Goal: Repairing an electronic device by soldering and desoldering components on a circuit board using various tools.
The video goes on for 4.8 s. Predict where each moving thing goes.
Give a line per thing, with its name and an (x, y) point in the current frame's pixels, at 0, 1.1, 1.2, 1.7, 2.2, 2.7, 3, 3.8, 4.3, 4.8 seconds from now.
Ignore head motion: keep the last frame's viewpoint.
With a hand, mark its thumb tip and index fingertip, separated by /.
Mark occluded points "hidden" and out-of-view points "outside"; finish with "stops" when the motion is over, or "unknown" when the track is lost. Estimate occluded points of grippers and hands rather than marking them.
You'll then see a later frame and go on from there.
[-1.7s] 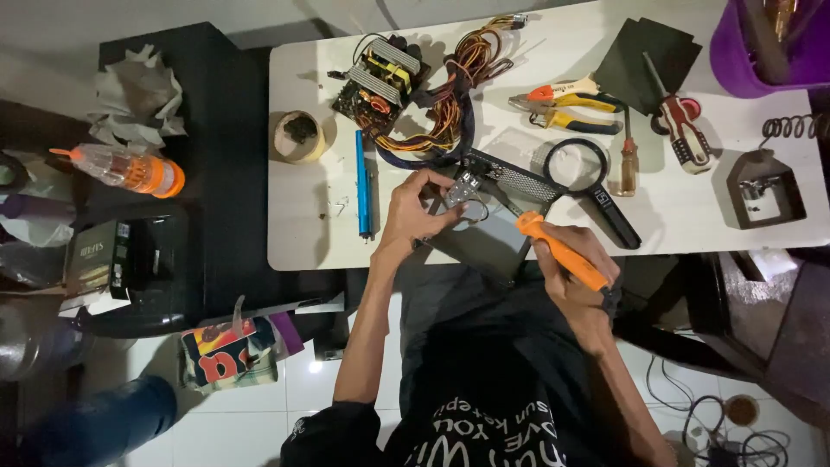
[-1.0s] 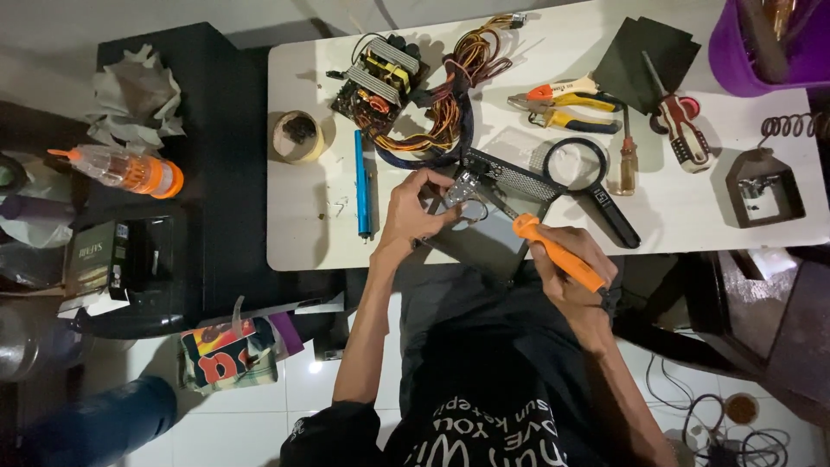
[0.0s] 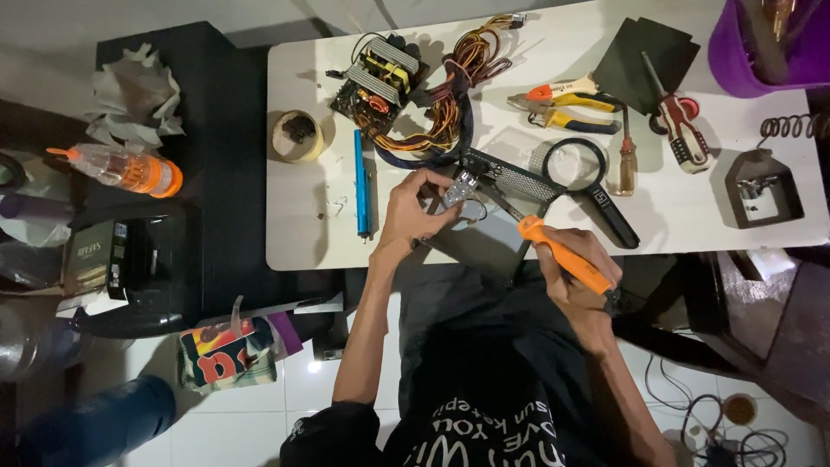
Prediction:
orange soldering iron: (549, 241) outside outside (714, 258) (612, 246) (567, 229) (570, 224) (569, 214) stops
left hand: (459, 208)/(451, 185) (440, 201)/(434, 185) (436, 202)/(432, 184) (438, 215)/(435, 185) (441, 224)/(441, 191) (450, 212)/(439, 183) (450, 213)/(437, 184) (446, 211)/(441, 188) (453, 210)/(442, 188) (459, 214)/(443, 192)
right hand: (536, 233)/(544, 231) outside outside (714, 256)/(723, 244) (612, 249)/(612, 234) (565, 227)/(565, 215) (567, 219)/(564, 212) (564, 208)/(562, 206) (565, 203)/(566, 197) (567, 204)/(566, 196)

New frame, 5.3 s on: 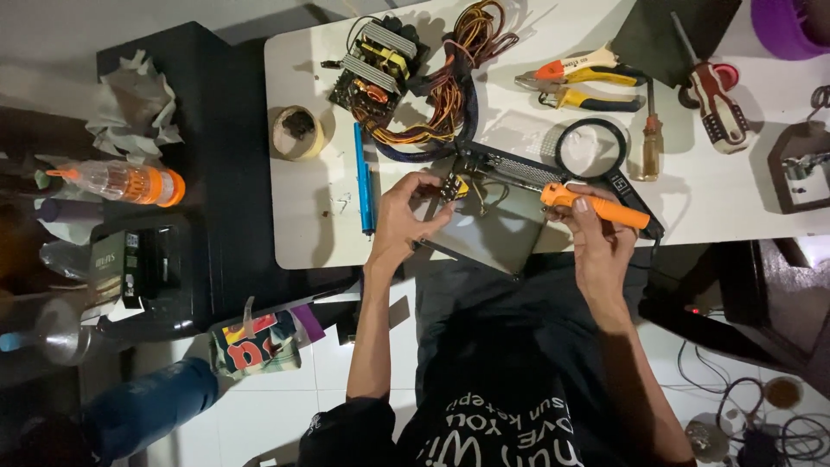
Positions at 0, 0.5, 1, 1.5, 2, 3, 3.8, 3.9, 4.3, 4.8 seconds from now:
right hand: (582, 198)/(578, 187) (577, 197)/(577, 190) (568, 209)/(567, 191) (567, 193)/(567, 196) (568, 199)/(565, 186) (572, 202)/(567, 190) (571, 201)/(563, 193) (571, 202)/(564, 194) (568, 202)/(562, 192) (566, 207)/(561, 196)

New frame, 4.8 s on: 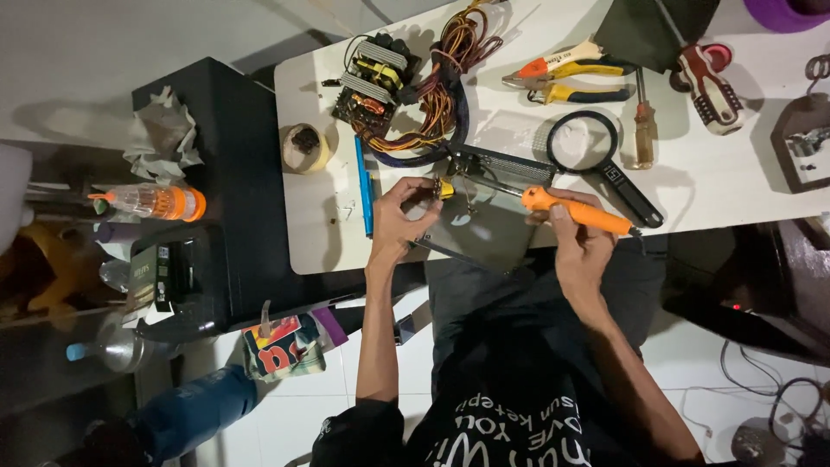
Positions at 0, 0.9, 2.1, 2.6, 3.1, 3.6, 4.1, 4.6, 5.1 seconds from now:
orange soldering iron: (556, 205) (530, 217) (529, 214) (529, 214) (530, 214) (538, 204) (603, 201) (571, 153) (550, 146)
left hand: (443, 204)/(434, 186) (442, 206)/(434, 186) (436, 209)/(435, 185) (435, 210)/(434, 186) (435, 210)/(433, 185) (440, 203)/(433, 183) (442, 212)/(435, 187) (420, 201)/(418, 183) (447, 257)/(417, 241)
right hand: (551, 200)/(547, 190) (517, 210)/(525, 198) (516, 216)/(523, 202) (517, 217)/(524, 200) (522, 217)/(527, 201) (524, 209)/(532, 190) (593, 203)/(598, 185) (529, 166)/(551, 159) (514, 160)/(528, 146)

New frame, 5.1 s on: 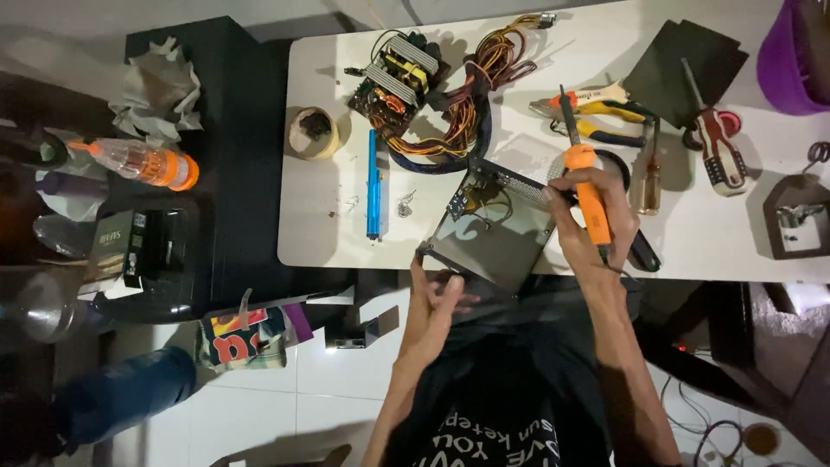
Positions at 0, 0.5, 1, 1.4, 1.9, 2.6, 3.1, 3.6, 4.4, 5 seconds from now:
orange soldering iron: (584, 180) (579, 185) (610, 196) (658, 236) (748, 236) (660, 126) (618, 127) (611, 128) (555, 141) (545, 117)
dark metal power supply casing: (489, 227) (484, 228) (473, 217) (482, 212) (475, 205) (479, 193) (483, 188) stops
small circuit board with yellow capacitor: (458, 205) (454, 207) (457, 192) (491, 202) (492, 202) (490, 200) stops
left hand: (460, 273)/(423, 250) (483, 271)/(417, 257) (482, 287)/(389, 236) (472, 284)/(410, 216) (443, 268)/(407, 202) (465, 229)/(454, 206) (527, 220)/(461, 196) (532, 215)/(459, 188) (472, 204)/(464, 185) (462, 209)/(460, 189)
right hand: (544, 187)/(562, 176) (542, 187)/(559, 193) (574, 205)/(599, 197) (638, 231)/(653, 220) (750, 244)/(762, 206) (632, 125)/(635, 127) (591, 131)/(614, 133) (584, 129)/(606, 131) (533, 174)/(540, 142) (559, 134)/(543, 98)

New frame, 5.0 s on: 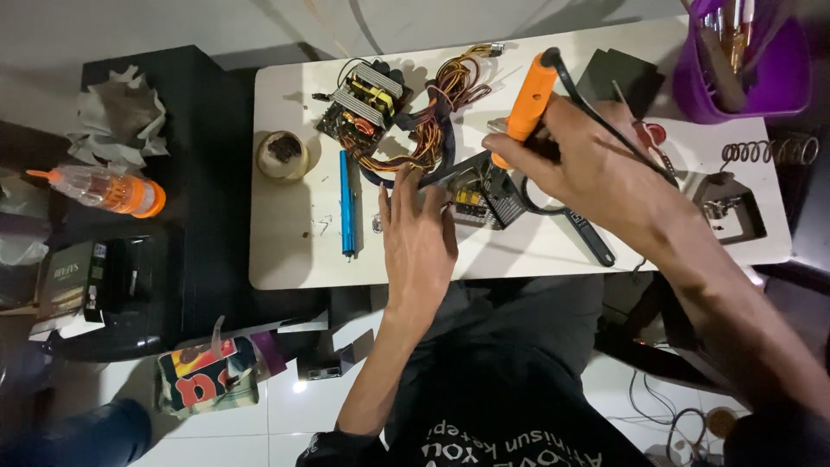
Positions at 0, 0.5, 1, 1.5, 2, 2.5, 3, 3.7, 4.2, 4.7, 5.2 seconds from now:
orange soldering iron: (517, 127) (517, 152) (521, 130) (535, 138) (538, 144) (548, 146) (551, 149) (547, 149) (545, 125) (566, 128) (555, 136)
left hand: (445, 217)/(442, 198) (444, 210)/(439, 197) (442, 211)/(438, 194) (499, 224)/(436, 195) (499, 211)/(430, 198) (476, 220)/(426, 193) (475, 218)/(432, 192) (474, 221)/(436, 193) stops
right hand: (531, 141)/(515, 110) (513, 177)/(507, 166) (504, 154)/(531, 142) (515, 159)/(517, 142) (521, 167)/(526, 159) (532, 166)/(528, 153) (536, 174)/(535, 161) (530, 170)/(542, 167) (510, 143)/(539, 141) (540, 138)/(549, 134) (532, 146)/(547, 152)

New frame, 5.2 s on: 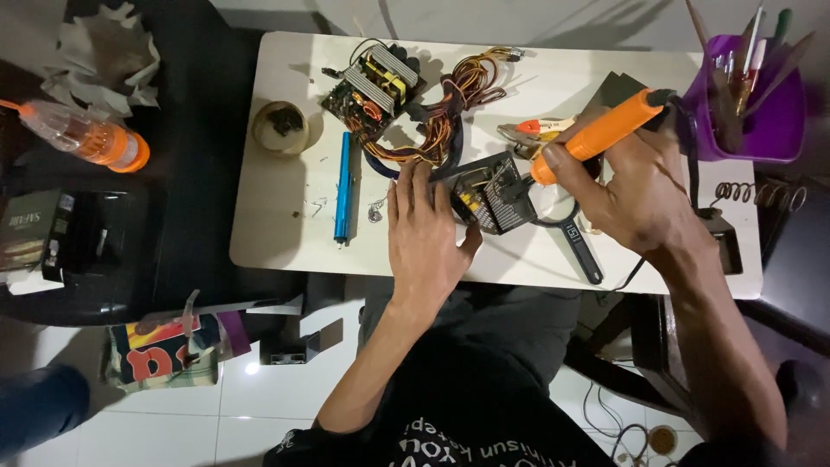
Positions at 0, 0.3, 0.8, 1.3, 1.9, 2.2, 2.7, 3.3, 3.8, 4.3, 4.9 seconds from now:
orange soldering iron: (576, 149) (592, 167) (600, 254) (611, 267) (768, 289) outside outside outside outside outside outside
dark metal power supply casing: (479, 195) (478, 194) (475, 194) (475, 195) (490, 201) (495, 204) (499, 199) (498, 202) (487, 202) stops
left hand: (473, 226)/(440, 188) (472, 225)/(442, 191) (474, 223)/(447, 191) (471, 222)/(447, 193) (484, 232)/(459, 196) (495, 229)/(464, 202) (495, 231)/(464, 205) (494, 230)/(465, 204) (486, 227)/(456, 202) (488, 229)/(455, 206) (486, 227)/(458, 198)
right hand: (552, 156)/(564, 164) (562, 171)/(569, 166) (576, 246)/(586, 232) (585, 251)/(592, 238) (778, 291)/(777, 268) outside outside outside outside/(821, 230) outside/(824, 231) (723, 279)/(736, 266)

